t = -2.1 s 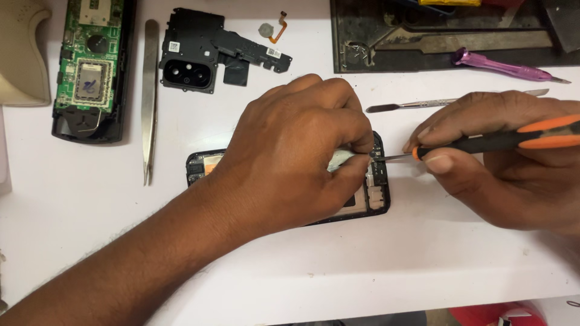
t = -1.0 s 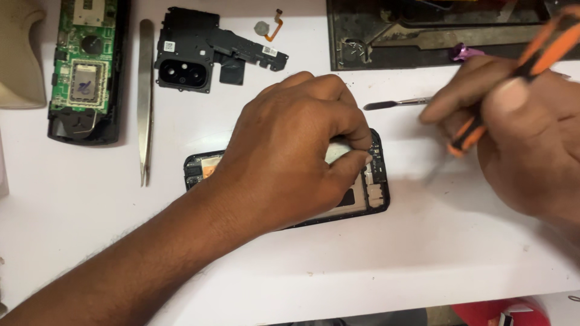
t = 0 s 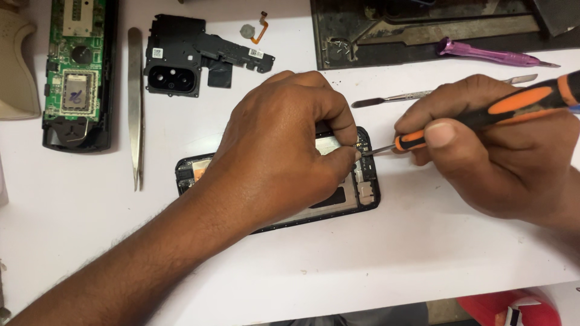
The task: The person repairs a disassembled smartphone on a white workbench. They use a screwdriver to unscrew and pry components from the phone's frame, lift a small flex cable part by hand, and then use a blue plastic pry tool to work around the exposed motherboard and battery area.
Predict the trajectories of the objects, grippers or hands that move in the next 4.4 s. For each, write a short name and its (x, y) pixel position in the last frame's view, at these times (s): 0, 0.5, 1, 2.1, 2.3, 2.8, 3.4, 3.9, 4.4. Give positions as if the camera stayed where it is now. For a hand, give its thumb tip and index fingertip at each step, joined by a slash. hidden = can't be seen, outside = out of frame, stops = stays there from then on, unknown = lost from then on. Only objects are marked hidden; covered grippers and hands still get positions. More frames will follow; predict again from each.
orange and black screwdriver: (489, 114) (481, 122) (480, 129) (469, 87) (466, 94) (470, 93) (467, 94) (472, 111) (470, 112)
right hand: (433, 124)/(417, 123) (424, 131)/(412, 127) (414, 140)/(403, 135) (393, 133)/(391, 130) (390, 137)/(389, 138) (392, 137)/(391, 137) (389, 139)/(390, 138) (390, 147)/(392, 147) (384, 148)/(388, 148)

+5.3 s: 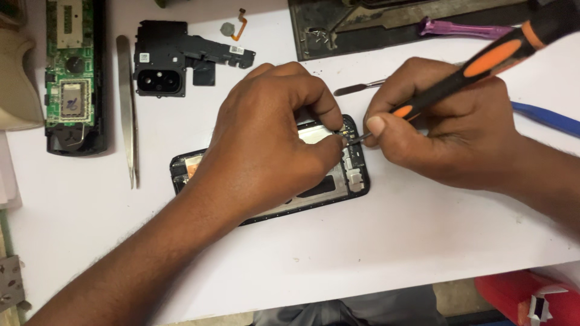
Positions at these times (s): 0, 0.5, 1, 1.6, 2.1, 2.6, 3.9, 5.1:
orange and black screwdriver: (458, 81) (452, 91) (461, 65) (458, 79) (457, 81) (469, 61) (459, 76) (452, 77)
disassembled smartphone frame: (313, 190) (314, 191) (315, 193) (318, 197) (320, 198) (322, 194) (311, 206) (310, 206)
left hand: (329, 144)/(324, 133) (327, 144)/(323, 137) (325, 148)/(324, 136) (325, 146)/(323, 137) (325, 145)/(323, 138) (323, 148)/(321, 124) (331, 140)/(328, 136) (333, 153)/(330, 144)
right hand: (377, 127)/(378, 128) (372, 134)/(375, 135) (382, 111)/(380, 117) (380, 120)/(379, 128) (378, 124)/(380, 129) (407, 94)/(400, 110) (381, 115)/(376, 115) (374, 124)/(369, 126)

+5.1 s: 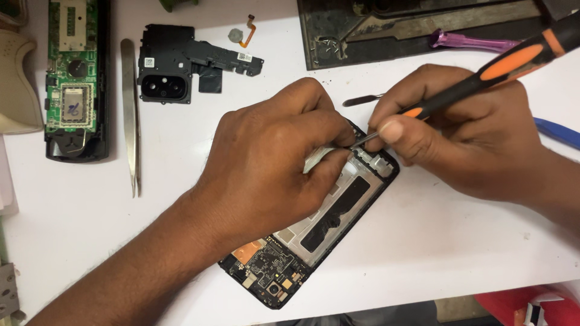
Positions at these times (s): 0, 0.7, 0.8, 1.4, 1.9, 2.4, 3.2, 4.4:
orange and black screwdriver: (469, 84) (487, 52) (487, 51) (485, 52) (487, 52) (485, 52) (476, 61) (468, 86)
disassembled smartphone frame: (317, 213) (317, 211) (315, 211) (313, 211) (311, 210) (311, 211) (310, 208) (306, 206)
left hand: (342, 158)/(340, 149) (344, 146)/(344, 141) (341, 144)/(341, 139) (325, 150)/(327, 140) (320, 153)/(320, 143) (320, 157)/(318, 146) (313, 163)/(318, 152) (325, 146)/(326, 128)
right hand: (386, 130)/(379, 132) (415, 80)/(399, 93) (414, 79)/(398, 93) (410, 80)/(396, 95) (411, 78)/(397, 96) (412, 80)/(396, 94) (408, 86)/(395, 101) (383, 123)/(379, 117)

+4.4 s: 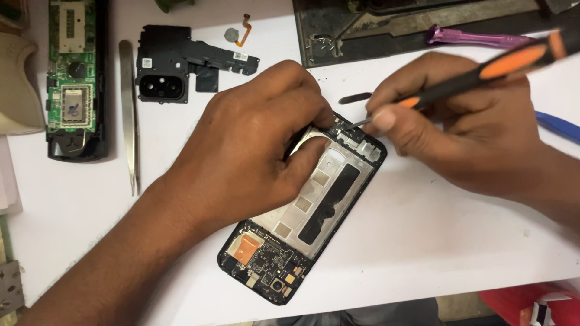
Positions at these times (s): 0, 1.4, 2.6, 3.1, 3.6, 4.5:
orange and black screwdriver: (464, 81) (463, 111) (477, 82) (449, 65) (445, 49) (410, 80)
disassembled smartphone frame: (304, 204) (304, 203) (309, 206) (308, 205) (338, 193) (315, 196)
left hand: (322, 144)/(322, 126) (329, 139)/(326, 127) (313, 146)/(313, 136) (317, 154)/(322, 142) (359, 208)/(352, 106) (318, 157)/(306, 172)
right hand: (379, 120)/(376, 114) (376, 137)/(373, 117) (390, 107)/(385, 92) (419, 97)/(396, 96) (419, 72)/(417, 84) (389, 129)/(382, 112)

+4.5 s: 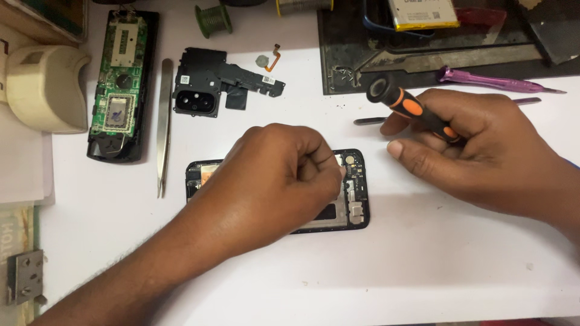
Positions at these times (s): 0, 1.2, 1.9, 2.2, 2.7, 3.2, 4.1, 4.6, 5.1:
orange and black screwdriver: (421, 113) (387, 143) (390, 126) (390, 136) (386, 152) (393, 128) (393, 130) (397, 127) (401, 111)
disassembled smartphone frame: (326, 215) (334, 205) (325, 202) (321, 202) (326, 203) (327, 197) (333, 198) stops
left hand: (332, 178)/(319, 191) (338, 159)/(336, 136) (344, 152)/(347, 142) (342, 150)/(349, 136) (346, 163)/(342, 152) (328, 155)/(325, 152) (340, 154)/(348, 142) (345, 152)/(346, 144) (341, 143)/(336, 140)
right hand: (399, 157)/(394, 140) (365, 164)/(371, 153) (373, 153)/(380, 152) (374, 159)/(378, 147) (369, 167)/(373, 152) (386, 168)/(373, 128) (371, 157)/(401, 162) (377, 155)/(391, 155) (379, 148)/(377, 137)

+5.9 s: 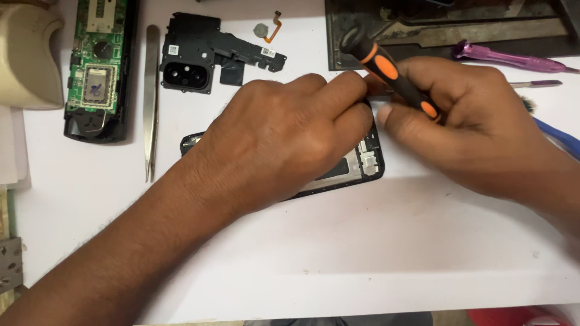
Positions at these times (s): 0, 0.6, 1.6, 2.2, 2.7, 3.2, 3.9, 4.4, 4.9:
orange and black screwdriver: (397, 80) (400, 71) (493, 83) (497, 92) (496, 96) (494, 97) (495, 97) (510, 89) (442, 119)
disassembled smartphone frame: (333, 175) (323, 175) (335, 192) (337, 191) stops
left hand: (337, 128)/(339, 119) (351, 123)/(348, 117) (352, 142)/(348, 132) (351, 140)/(347, 130) (352, 141)/(348, 131) (351, 141)/(347, 132) (351, 140)/(346, 131) (351, 143)/(346, 131) (336, 139)/(348, 127)
right hand: (393, 121)/(377, 96) (385, 125)/(367, 93) (471, 81)/(438, 97) (471, 97)/(442, 102) (473, 103)/(441, 105) (472, 106)/(440, 108) (473, 104)/(441, 108) (477, 105)/(455, 116) (395, 154)/(391, 130)

